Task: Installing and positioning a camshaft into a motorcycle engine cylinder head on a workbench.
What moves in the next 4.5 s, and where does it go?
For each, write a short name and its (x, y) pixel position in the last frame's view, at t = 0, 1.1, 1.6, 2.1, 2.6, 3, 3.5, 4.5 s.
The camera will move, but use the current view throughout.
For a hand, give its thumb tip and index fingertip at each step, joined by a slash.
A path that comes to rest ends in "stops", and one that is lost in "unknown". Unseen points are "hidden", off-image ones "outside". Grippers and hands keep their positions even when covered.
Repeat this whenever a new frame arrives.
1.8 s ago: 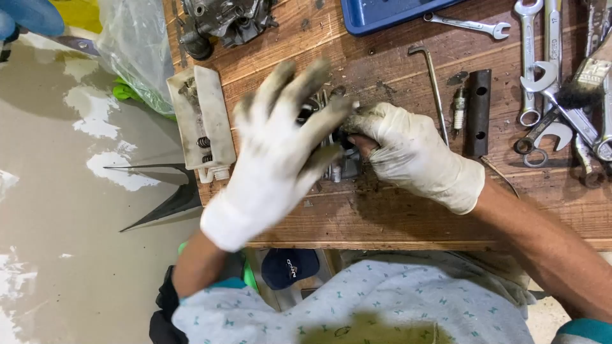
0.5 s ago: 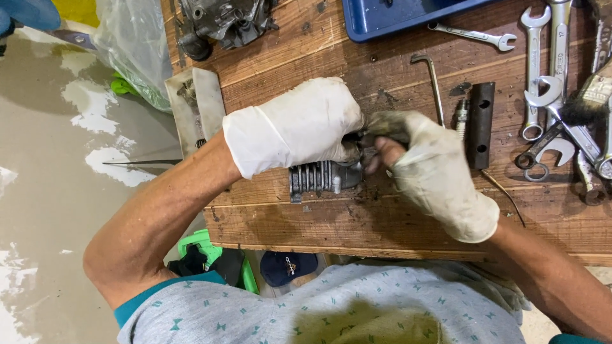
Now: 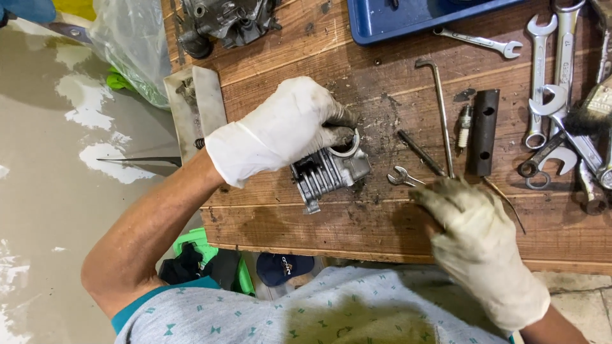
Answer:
finned aluminium cylinder head: (330, 164) (301, 182) (293, 187) (298, 183) (300, 181) (300, 181) (291, 177) (297, 174)
long steel bolt: (421, 153) (421, 153) (421, 153) (421, 153) (421, 153) (421, 153) (421, 153) (435, 177)
left hand: (347, 133)/(313, 131) (279, 163)/(274, 148) (272, 167)/(268, 156) (271, 170)/(276, 167) (267, 167)/(273, 163) (268, 164)/(265, 159) (267, 161)/(259, 147) (267, 153)/(259, 143)
right hand: (422, 214)/(424, 190) (302, 246)/(325, 185) (361, 213)/(344, 181) (326, 212)/(330, 175) (325, 214)/(326, 178) (336, 213)/(336, 180) (483, 176)/(492, 162) (426, 177)/(432, 175)

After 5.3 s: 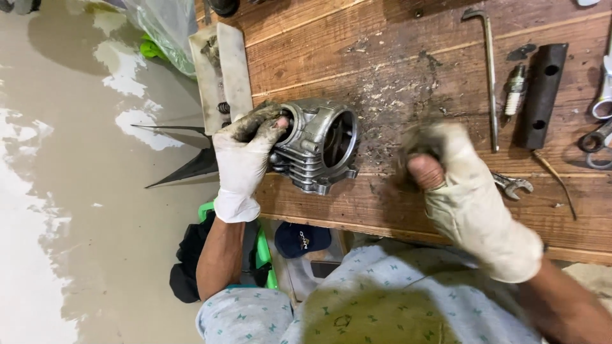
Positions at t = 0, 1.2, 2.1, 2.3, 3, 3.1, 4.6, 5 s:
finned aluminium cylinder head: (316, 145) (314, 148) (316, 149) (319, 152) (313, 153) (313, 151) (314, 155) (320, 158)
long steel bolt: hidden (353, 146) (356, 148) (364, 155) (386, 175) (389, 175) (384, 170) (374, 171)
left hand: (286, 121)/(278, 108) (285, 121)/(279, 107) (289, 124)/(282, 110) (295, 128)/(289, 112) (307, 134)/(304, 114) (305, 133)/(303, 110) (304, 134)/(298, 117) (315, 134)/(308, 114)
right hand: (416, 164)/(413, 145) (394, 152)/(390, 160) (398, 154)/(392, 157) (383, 163)/(400, 180) (399, 190)/(392, 174) (402, 191)/(395, 173) (392, 184)/(389, 177) (393, 188)/(376, 165)

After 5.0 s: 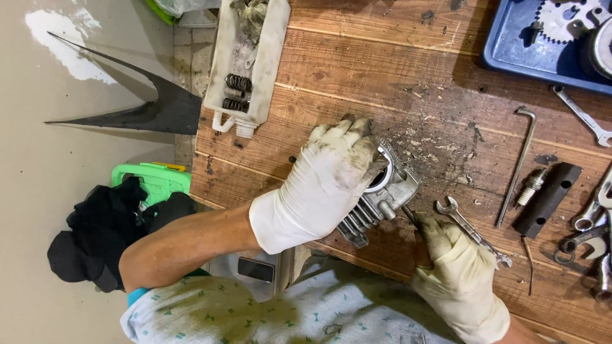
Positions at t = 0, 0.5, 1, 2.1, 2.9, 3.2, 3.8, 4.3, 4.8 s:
finned aluminium cylinder head: (375, 193) (379, 193) (378, 192) (384, 193) (386, 197) (393, 201) (392, 202) (395, 203) (386, 199)
long steel bolt: (412, 218) (418, 216) (418, 213) (445, 229) stops
black tubular spark plug socket: (547, 200) (547, 200) (547, 200) (547, 200) (557, 198) (582, 291) (455, 259) (475, 270) (542, 235)
left hand: (380, 169)/(374, 143) (380, 166)/(376, 144) (373, 175)/(371, 143) (377, 160)/(379, 147) (389, 158)/(381, 151) (394, 160)/(385, 161) (394, 160)/(387, 154) (393, 164)/(382, 166) (385, 161)/(378, 153)
right hand: (425, 239)/(427, 218) (428, 228)/(427, 238) (427, 224)/(427, 209) (491, 215)/(434, 204) (555, 219)/(594, 227) (571, 310)/(567, 297) (445, 280)/(450, 258) (458, 276)/(467, 263) (522, 256)/(531, 250)

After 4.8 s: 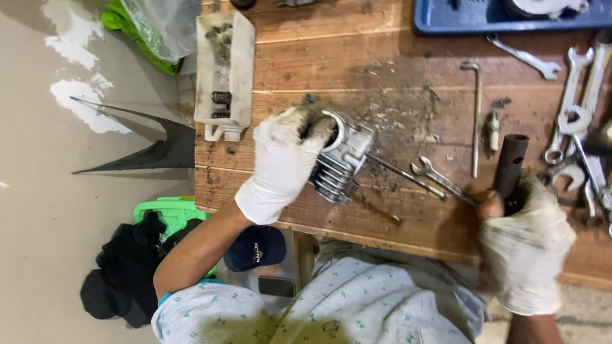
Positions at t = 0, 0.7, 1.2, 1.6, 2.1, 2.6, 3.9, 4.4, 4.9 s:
finned aluminium cylinder head: (339, 156) (336, 149) (332, 148) (334, 150) (334, 147) (331, 149) (305, 139) (308, 142) (310, 142)
long steel bolt: (405, 176) (399, 171) (379, 163) (374, 157) (386, 160) (381, 171) (349, 151) (350, 158) (349, 163)
black tubular spark plug socket: (508, 174) (519, 153) stops
left hand: (329, 120)/(325, 118) (324, 131)/(318, 104) (320, 124)/(325, 112) (325, 123)/(325, 117) (320, 115)/(318, 111) (321, 110)/(308, 126) (301, 92)/(280, 101) (303, 94)/(293, 104) (303, 97)/(300, 97)
right hand: (492, 197)/(502, 191) (451, 204)/(440, 172) (409, 177)/(406, 179) (402, 173)/(394, 157) (476, 142)/(468, 134) (390, 185)/(389, 167) (357, 162)/(366, 140) (360, 172)/(372, 149) (370, 171)/(372, 177)

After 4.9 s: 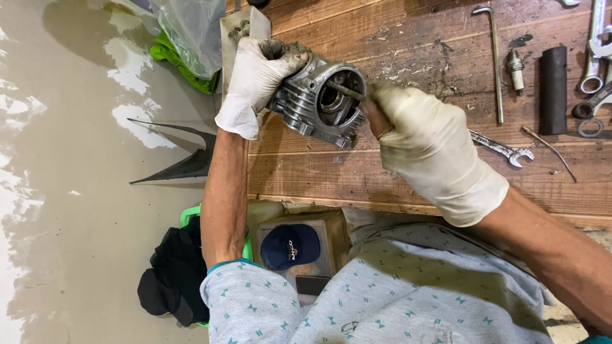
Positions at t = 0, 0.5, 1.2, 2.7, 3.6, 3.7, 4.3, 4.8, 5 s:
finned aluminium cylinder head: (320, 99) (321, 97) (338, 112) (361, 99) (371, 91) (372, 90) (370, 87) (375, 87) (378, 85)
long steel bolt: (350, 93) (434, 79) (489, 60) stops
left hand: (309, 55)/(307, 56) (309, 56)/(304, 62) (322, 85)/(319, 91) (316, 103)/(316, 88) (369, 92)/(347, 44) (367, 91)/(346, 43) (361, 85)/(341, 13) (336, 75)/(365, 68) (364, 81)/(366, 27)
right hand: (371, 100)/(374, 106) (497, 85)/(464, 93) (437, 106)/(437, 111) (391, 59)/(374, 42) (414, 73)/(426, 39) (417, 85)/(434, 46) (397, 100)/(416, 57) (403, 103)/(423, 57) (401, 100)/(423, 54)

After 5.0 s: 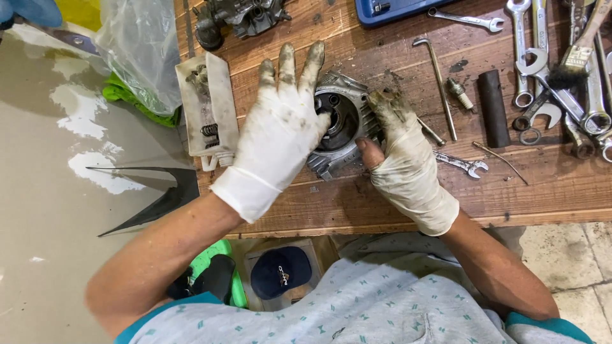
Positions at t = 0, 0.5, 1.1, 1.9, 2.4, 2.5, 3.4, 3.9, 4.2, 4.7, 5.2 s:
finned aluminium cylinder head: (339, 124) (345, 126) (337, 131) (335, 123) (321, 107) (321, 106) (336, 114) stops
left hand: (326, 126)/(320, 76) (309, 122)/(300, 107) (301, 146)/(281, 90) (297, 121)/(293, 83) (287, 92)/(293, 62) (285, 89)/(291, 60) (287, 95)/(309, 65) (270, 35)/(322, 24) (291, 28)/(325, 25) (301, 36)/(326, 32) (298, 43)/(324, 34)
right hand: (364, 140)/(376, 98) (370, 145)/(380, 100) (370, 149)/(383, 112) (369, 141)/(378, 95) (348, 120)/(361, 65) (347, 118)/(361, 66) (381, 125)/(379, 67) (473, 25)/outside outside outside outside

